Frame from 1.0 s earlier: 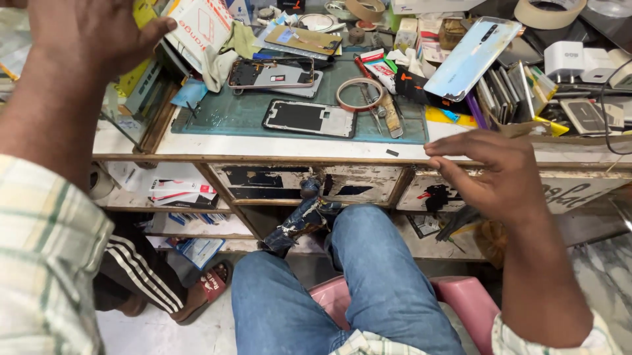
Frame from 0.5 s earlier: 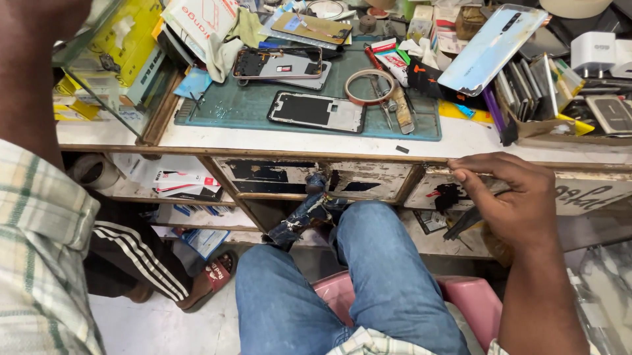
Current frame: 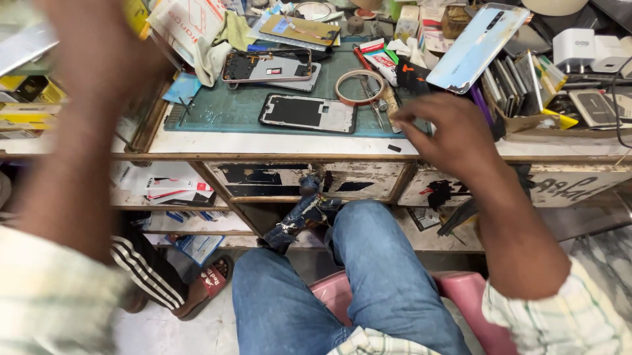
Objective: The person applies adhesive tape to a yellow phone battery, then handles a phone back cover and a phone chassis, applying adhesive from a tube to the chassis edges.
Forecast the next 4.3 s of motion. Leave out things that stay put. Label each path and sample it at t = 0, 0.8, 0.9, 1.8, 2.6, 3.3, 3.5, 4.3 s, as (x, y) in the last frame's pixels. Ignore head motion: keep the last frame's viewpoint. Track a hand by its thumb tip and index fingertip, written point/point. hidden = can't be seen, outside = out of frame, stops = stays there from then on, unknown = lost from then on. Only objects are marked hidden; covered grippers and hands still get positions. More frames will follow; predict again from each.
black and silver phone chassis: (308, 114) (308, 114) (308, 114) (308, 114) (308, 116) (320, 238) (320, 239) (324, 244)
thin red tape roll: (359, 87) (374, 48) (373, 51) (377, 57) stops
right hand: (399, 125)/(397, 115) (385, 61)/(385, 51) (384, 66)/(384, 51) (346, 158)/(343, 157) (335, 149)/(329, 93) (387, 150)/(385, 122) (418, 93)/(424, 78) (407, 66)/(418, 54)

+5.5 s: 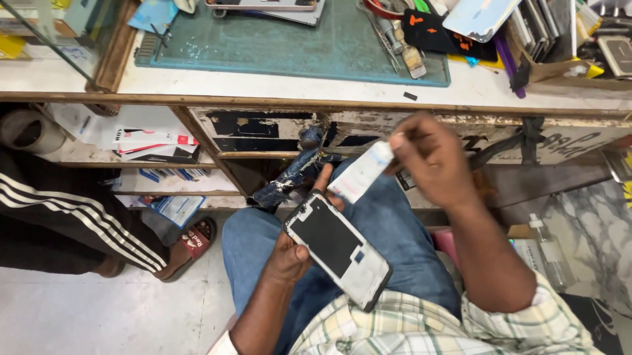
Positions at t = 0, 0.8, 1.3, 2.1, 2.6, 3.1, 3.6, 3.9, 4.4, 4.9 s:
black and silver phone chassis: (338, 250) (329, 255) (325, 255) (313, 237) (321, 245) (315, 237) (307, 233) (293, 231) (301, 231) (310, 233)
white and red T-7000 glue tube: (361, 172) (354, 187) (348, 186) (318, 166) (340, 158) (414, 162) (414, 176) (405, 182) (397, 171) (398, 174)
small white glue cap: hidden (381, 157) (378, 148) (357, 36) stops
left hand: (307, 252)/(334, 192) (311, 258)/(339, 210) (306, 255)/(335, 206) (290, 239)/(312, 190) (300, 246)/(328, 193) (286, 235)/(318, 181) (266, 211)/(308, 171) (258, 193)/(304, 164) (275, 189)/(321, 172) (289, 186)/(334, 178)
right hand: (395, 139)/(397, 137) (380, 162)/(379, 156) (373, 151)/(372, 148) (371, 56)/(375, 41) (350, 157)/(347, 144) (433, 155)/(409, 133) (409, 192)/(409, 136) (408, 186)/(403, 147) (395, 224)/(402, 146) (399, 197)/(393, 169)

